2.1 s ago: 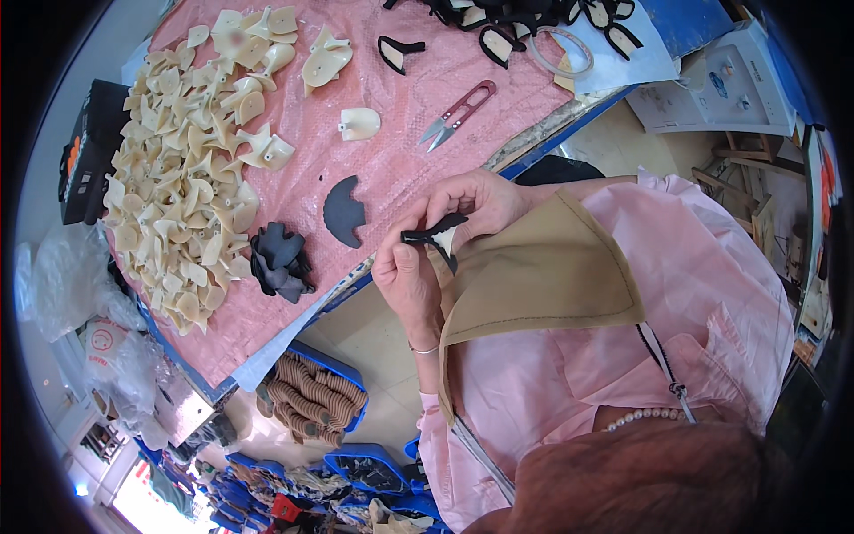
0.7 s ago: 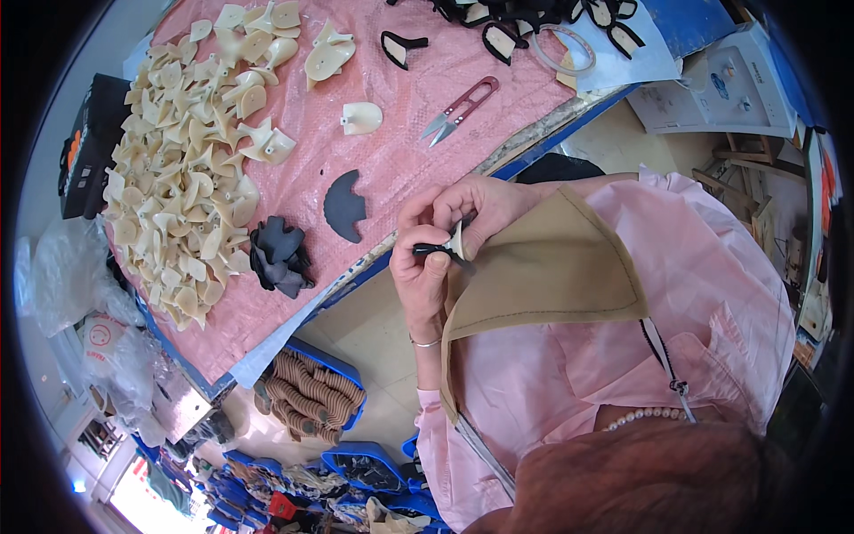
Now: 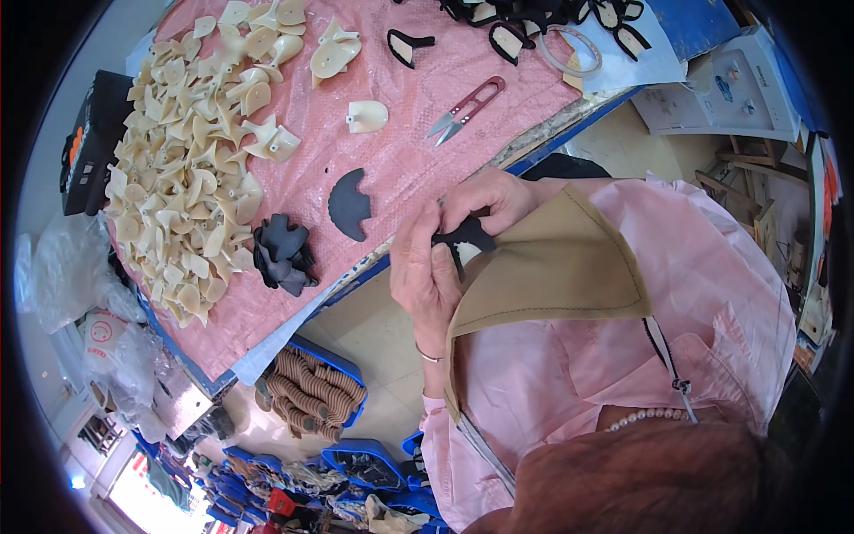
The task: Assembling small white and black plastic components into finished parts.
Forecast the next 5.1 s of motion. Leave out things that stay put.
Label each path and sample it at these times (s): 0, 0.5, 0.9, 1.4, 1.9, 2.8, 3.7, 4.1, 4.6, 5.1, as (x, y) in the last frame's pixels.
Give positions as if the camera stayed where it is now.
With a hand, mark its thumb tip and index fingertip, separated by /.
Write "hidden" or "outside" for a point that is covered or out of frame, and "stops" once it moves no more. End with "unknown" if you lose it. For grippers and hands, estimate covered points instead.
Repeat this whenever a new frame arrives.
white plastic heel with black fabric cover: (463, 243) (463, 241) (438, 228) (419, 220) (428, 206) (432, 193) (476, 253) (456, 246) (431, 230) (429, 221)
left hand: (442, 239)/(430, 213) (443, 244)/(448, 223) (410, 241)/(414, 216) (415, 226)/(413, 205) (436, 212)/(412, 193) (416, 226)/(402, 202) (484, 250)/(476, 233) (478, 228)/(470, 217) (444, 207)/(445, 207) (446, 201)/(437, 193)
right hand: (467, 229)/(448, 233) (468, 223)/(442, 231) (456, 217)/(421, 197) (443, 163)/(430, 179) (450, 205)/(422, 203) (458, 201)/(421, 179) (443, 258)/(435, 280) (426, 227)/(424, 251) (446, 203)/(419, 218) (442, 210)/(405, 198)

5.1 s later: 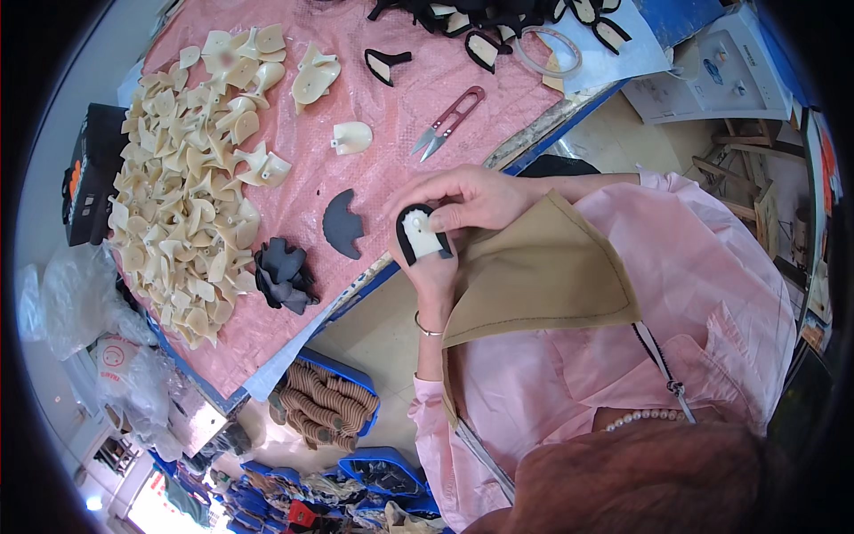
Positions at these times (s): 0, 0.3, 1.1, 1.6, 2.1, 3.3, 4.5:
white plastic heel with black fabric cover: (422, 234) (421, 222) (433, 221) (416, 65) (446, 56) stops
crescent-shaped black fabric piece: (342, 223) (342, 223) (342, 223) (344, 222) (386, 225) (359, 230) (373, 225)
white plastic heel: (351, 138) (351, 138) (351, 138) (351, 138) (351, 138) (359, 140) (389, 210)
left hand: (438, 212)/(428, 206) (454, 214)/(459, 214) (412, 229)/(412, 220) (343, 244)/(325, 249) (388, 252)/(373, 255) (347, 247)/(350, 219) (369, 229)/(373, 199)
right hand: (432, 224)/(396, 214) (452, 221)/(435, 217) (443, 203)/(434, 204) (446, 72)/(426, 59) (402, 229)/(366, 203) (384, 132)/(371, 118) (411, 205)/(389, 201)

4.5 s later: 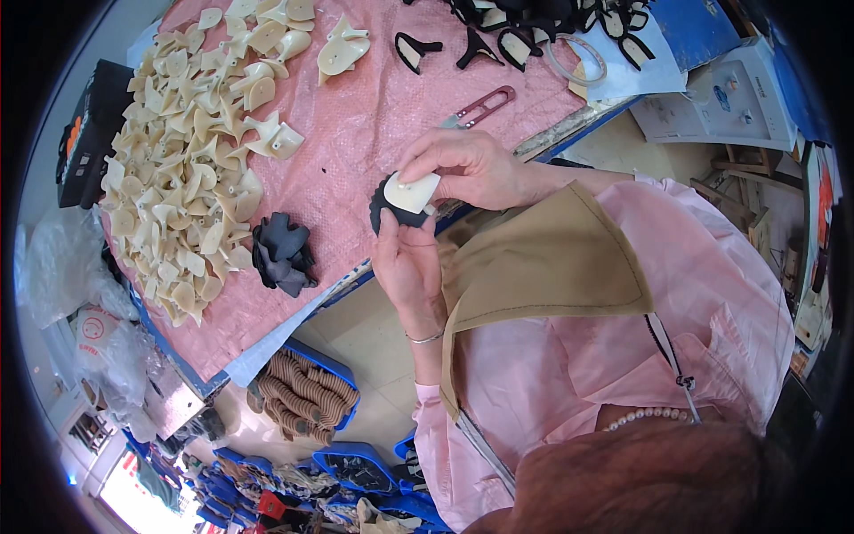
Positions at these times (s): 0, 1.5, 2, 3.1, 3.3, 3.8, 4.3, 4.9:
crescent-shaped black fabric piece: (388, 207) (394, 204) (387, 211) (453, 224) (464, 233) (437, 210) (426, 230) (426, 233)
white plastic heel: (411, 191) (413, 204) (407, 199) (463, 217) (461, 225) (450, 213) (435, 230) (439, 236)
left hand: (380, 212)/(386, 182) (377, 216)/(394, 184) (414, 214)/(405, 191) (427, 241)/(442, 238) (428, 234)/(454, 241) (422, 230)/(423, 208) (450, 240)/(420, 212) (457, 230)/(425, 214)
right hand: (427, 191)/(406, 184) (429, 202)/(408, 195) (431, 198)/(409, 190) (445, 212)/(436, 217) (444, 220)/(433, 225) (442, 209)/(427, 204) (454, 212)/(439, 201) (454, 228)/(451, 218)

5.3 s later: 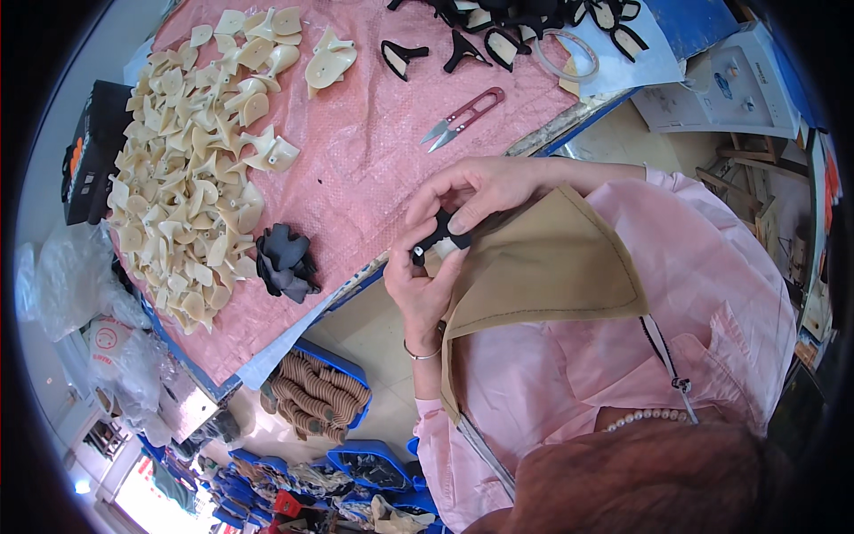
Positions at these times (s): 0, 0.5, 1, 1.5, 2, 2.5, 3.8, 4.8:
crescent-shaped black fabric piece: (439, 235) (429, 240) (433, 238) (421, 243) (423, 243) (431, 226) (432, 219) (402, 210)
white plastic heel: (443, 244) (437, 247) (447, 245) (433, 246) (436, 238) (434, 218) (431, 210) (405, 207)
left hand: (463, 246)/(432, 221) (456, 244)/(424, 222) (461, 254)/(432, 231) (456, 240)/(425, 224) (456, 235)/(425, 219) (428, 228)/(412, 205) (437, 213)/(422, 190) (404, 215)/(393, 209)
right hand: (456, 235)/(413, 226) (468, 243)/(444, 231) (447, 211)/(443, 213) (458, 232)/(456, 232) (456, 233)/(437, 222) (442, 212)/(420, 213) (447, 208)/(448, 196) (419, 207)/(428, 203)

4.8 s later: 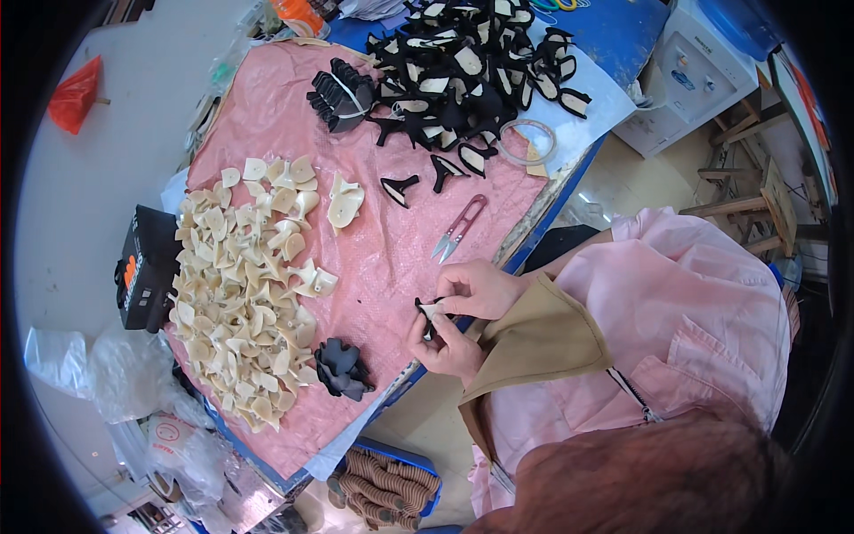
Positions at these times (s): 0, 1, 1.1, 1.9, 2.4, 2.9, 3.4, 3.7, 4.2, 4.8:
crescent-shaped black fabric piece: (428, 314) (446, 327) (453, 322) (452, 326) (452, 313) (463, 325) (463, 323) (464, 328) (467, 329) (473, 329)
white plastic heel: (430, 311) (445, 329) (451, 322) (449, 327) (458, 315) (469, 328) (468, 326) (472, 328) (474, 332) (479, 335)
left hand: (431, 318)/(421, 314) (431, 334)/(400, 322) (435, 326)/(404, 313) (428, 320)/(433, 312) (428, 331)/(431, 306) (455, 330)/(444, 313) (458, 333)/(445, 311) (458, 333)/(451, 316) (451, 335)/(453, 318) (457, 337)/(443, 325)
right hand: (441, 309)/(448, 304) (452, 330)/(440, 310) (455, 324)/(443, 305) (455, 325)/(447, 313) (467, 320)/(459, 304) (473, 317)/(469, 319) (474, 327)/(464, 315) (479, 332)/(470, 321) stops

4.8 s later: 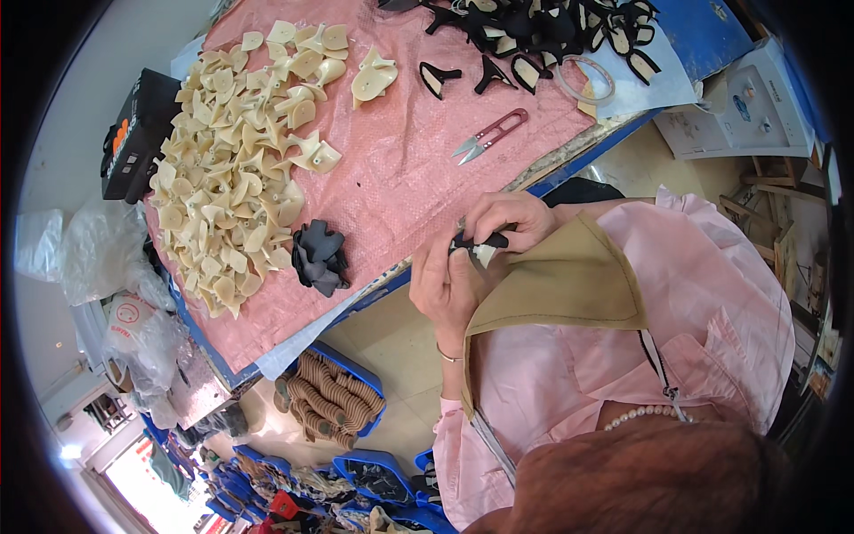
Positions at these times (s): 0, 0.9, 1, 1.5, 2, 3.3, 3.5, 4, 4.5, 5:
crescent-shaped black fabric piece: (479, 244) (459, 241) (461, 241) (468, 236) (496, 251) (452, 213) (453, 210) (449, 230) (490, 258) (479, 259)
white plastic heel: (483, 252) (463, 242) (465, 243) (472, 237) (493, 248) (453, 215) (454, 213) (450, 230) (492, 258) (481, 261)
left hand: (459, 248)/(448, 231) (441, 242)/(445, 230) (440, 243)/(446, 234) (452, 241)/(454, 232) (478, 247)/(476, 233) (439, 231)/(449, 232) (452, 224)/(457, 225) (468, 225)/(454, 209) (515, 264)/(504, 267) (505, 257)/(499, 263)
right hand: (486, 244)/(480, 241) (477, 230)/(468, 215) (477, 228)/(470, 216) (480, 220)/(476, 214) (477, 236)/(474, 233) (475, 213)/(450, 192) (474, 211)/(451, 190) (471, 227)/(441, 207) (467, 227)/(457, 261) (463, 243)/(459, 273)

